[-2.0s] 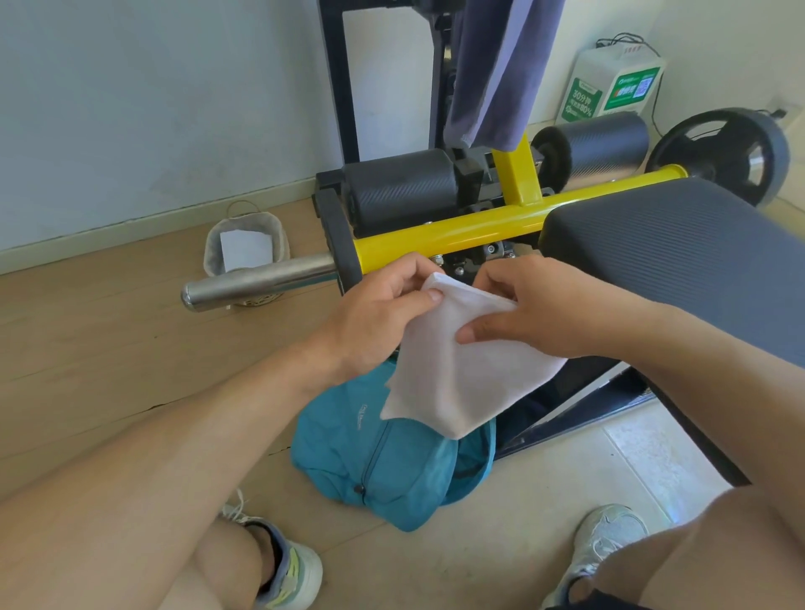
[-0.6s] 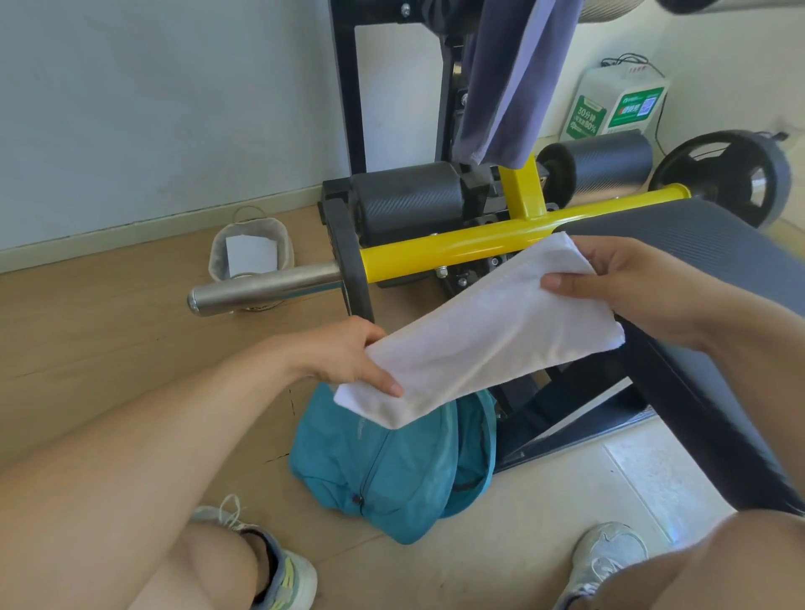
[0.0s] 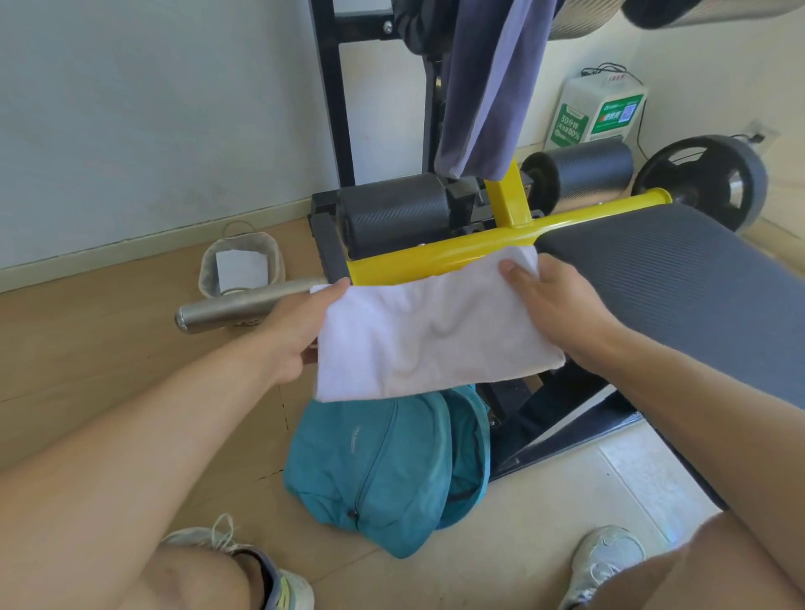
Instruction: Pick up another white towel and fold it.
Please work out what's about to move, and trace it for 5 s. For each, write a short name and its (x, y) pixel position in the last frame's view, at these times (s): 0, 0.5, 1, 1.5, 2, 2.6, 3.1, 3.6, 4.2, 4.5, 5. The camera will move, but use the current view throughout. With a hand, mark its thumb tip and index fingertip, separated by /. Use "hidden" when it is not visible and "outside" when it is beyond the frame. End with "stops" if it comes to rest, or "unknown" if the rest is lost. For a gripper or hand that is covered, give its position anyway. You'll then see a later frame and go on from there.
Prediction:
white towel: (434, 332) (411, 389) (413, 395) (407, 402) (439, 395) (443, 342) (442, 319) (438, 323) (454, 384) (454, 373) (451, 383)
left hand: (350, 282)/(352, 303) (389, 306)/(401, 341) (396, 318)/(415, 343) (407, 323)/(414, 353) (446, 371)/(433, 359) (406, 299)/(414, 306) (416, 320)/(416, 308) (382, 318)/(407, 297) (379, 355)/(397, 365) (437, 343)/(417, 324) (434, 361)/(419, 286)
right hand: (509, 258)/(511, 275) (405, 322)/(424, 326) (376, 342)/(415, 342) (407, 371)/(415, 345) (434, 374)/(429, 339) (462, 301)/(449, 301) (461, 307)/(447, 302) (483, 316)/(446, 299) (447, 383)/(428, 356) (447, 389)/(426, 330) (436, 393)/(403, 319)

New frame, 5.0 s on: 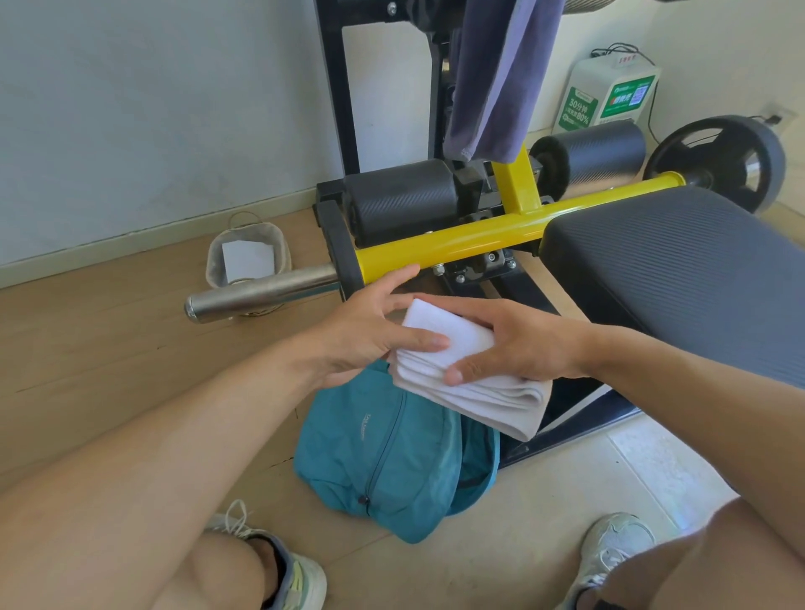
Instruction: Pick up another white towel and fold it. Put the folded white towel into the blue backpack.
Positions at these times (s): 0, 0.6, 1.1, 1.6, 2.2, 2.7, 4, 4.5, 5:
white towel: (463, 370) (474, 374) (498, 415) (501, 442) (459, 429) (437, 421) (429, 411) (436, 406) (439, 416)
blue backpack: (395, 450) (395, 450) (395, 450) (409, 425) (405, 427) (413, 413) (416, 412) (416, 417) (410, 417)
left hand: (445, 347)/(428, 273) (451, 345)/(440, 345) (453, 500)/(467, 442) (399, 441)/(403, 431) (369, 418)/(394, 395) (398, 428)/(419, 386) (400, 429)/(416, 388) (392, 418)/(411, 374) (388, 414)/(407, 371)
right hand: (448, 379)/(413, 305) (452, 380)/(427, 305) (464, 410)/(454, 357) (472, 437)/(473, 410) (451, 405)/(459, 390) (439, 412)/(466, 403) (418, 407)/(454, 396) (405, 430)/(430, 404) (385, 445)/(406, 406)

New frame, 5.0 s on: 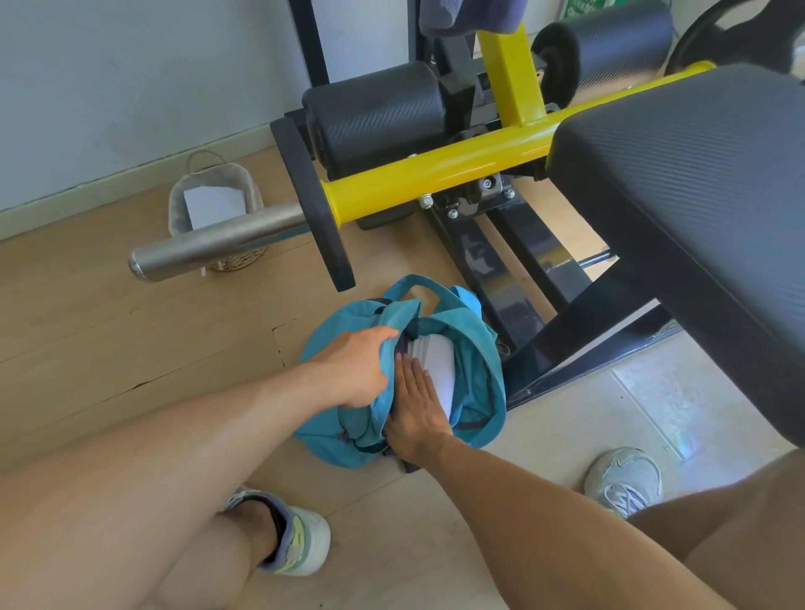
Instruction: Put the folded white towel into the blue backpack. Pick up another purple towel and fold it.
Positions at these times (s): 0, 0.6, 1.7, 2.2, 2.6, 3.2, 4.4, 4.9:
purple towel: (472, 15) (472, 15) outside (432, 194) (400, 325) (400, 322) (432, 306) (422, 290)
blue backpack: (398, 375) (398, 405) (375, 421) stops
left hand: (377, 369)/(395, 321) (412, 340)/(425, 307) (364, 69)/(370, 47) (392, 171)/(409, 173) (450, 169)/(460, 230) (406, 119)/(454, 213) (287, 181)/(303, 195) (387, 221)/(426, 200)
right hand: (378, 400)/(398, 356) (460, 275)/(460, 242) (444, 24)/(457, 30) (362, 296)/(413, 309) (429, 203)/(440, 181) (426, 219)/(410, 196) (456, 259)/(458, 269) (421, 189)/(410, 177)

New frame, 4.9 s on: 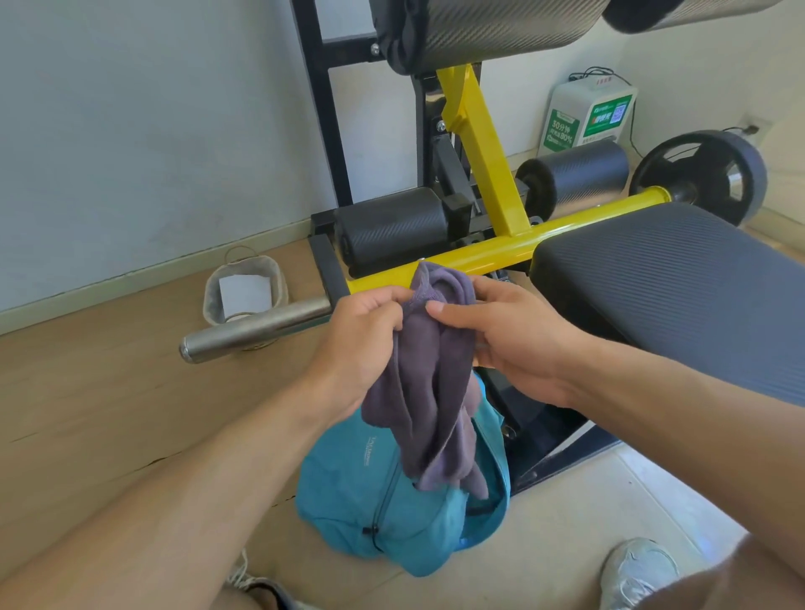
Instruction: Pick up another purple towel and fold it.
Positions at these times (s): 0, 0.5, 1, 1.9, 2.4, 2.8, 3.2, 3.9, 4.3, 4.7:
purple towel: (430, 375) (434, 395) (405, 374) (413, 380) (463, 341) (393, 356) (415, 379) (447, 397) (454, 396) (454, 398)
left hand: (404, 325)/(434, 309) (437, 315)/(438, 314) (398, 294)/(411, 297) (414, 304)/(411, 292) (452, 338)/(442, 303) (398, 294)/(389, 270) (389, 283)/(394, 271) (409, 295)/(425, 289) (434, 314)/(439, 296) (427, 305)/(433, 301)
right hand: (430, 303)/(421, 293) (446, 332)/(421, 296) (418, 344)/(411, 359) (406, 328)/(405, 342) (463, 275)/(450, 282) (439, 337)/(418, 283) (419, 308)/(426, 317) (438, 285)/(432, 298) (440, 281)/(433, 297) (440, 280)/(425, 300)

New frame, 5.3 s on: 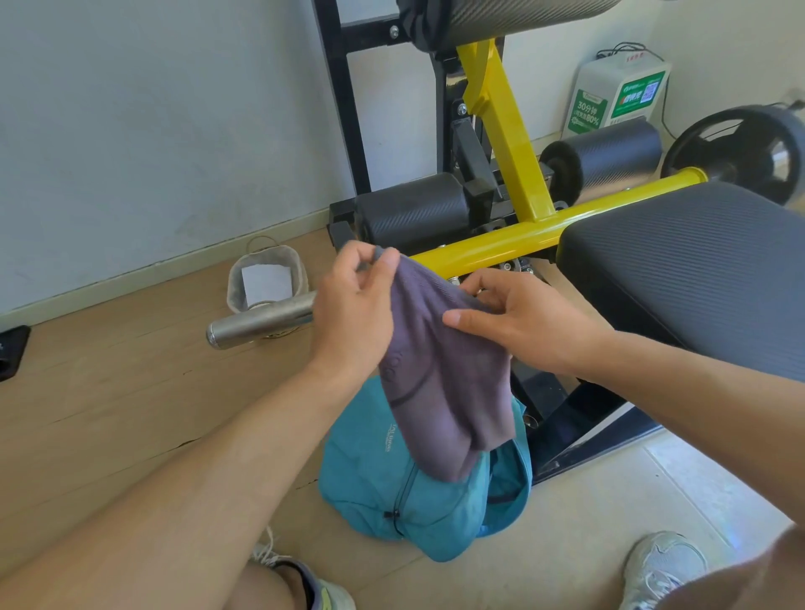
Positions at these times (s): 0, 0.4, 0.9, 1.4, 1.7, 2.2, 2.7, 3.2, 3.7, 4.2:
purple towel: (445, 367) (423, 349) (406, 350) (401, 338) (429, 340) (433, 376) (459, 369) (480, 379) (476, 359) (484, 376)
left hand: (392, 248)/(389, 275) (325, 234)/(328, 254) (287, 245)/(296, 256) (259, 234)/(266, 247) (312, 242)/(319, 255) (429, 272)/(432, 282) (434, 272)/(455, 279) (443, 271)/(467, 289) (435, 281)/(438, 285) (454, 282)/(460, 272)
right hand: (443, 312)/(453, 312) (487, 350)/(483, 308) (459, 310)/(466, 317) (479, 293)/(528, 298) (504, 280)/(512, 271) (449, 311)/(439, 311) (455, 288)/(452, 288) (457, 295)/(469, 285) (483, 302)/(500, 278) (463, 322)/(501, 297)

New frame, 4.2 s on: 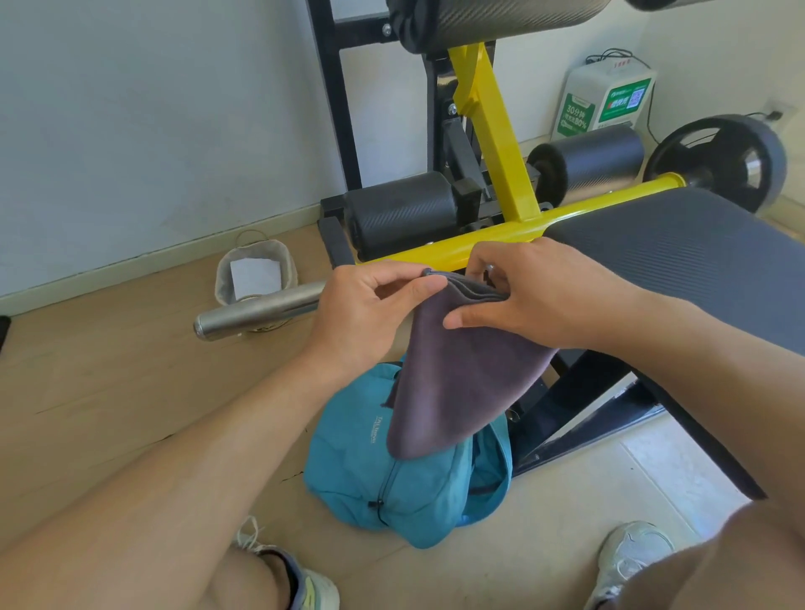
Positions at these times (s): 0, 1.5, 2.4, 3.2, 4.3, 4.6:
purple towel: (463, 367) (396, 356) (407, 340) (400, 352) (439, 363) (438, 367)
left hand: (436, 277)/(442, 267) (411, 291)/(422, 295) (381, 259)/(391, 261) (422, 299)/(385, 294) (451, 261)/(435, 308) (431, 284)/(448, 299)
right hand: (444, 315)/(481, 292) (419, 372)/(422, 335) (444, 385)/(434, 358) (448, 323)/(444, 312) (445, 278)/(452, 266) (447, 280)/(433, 272)

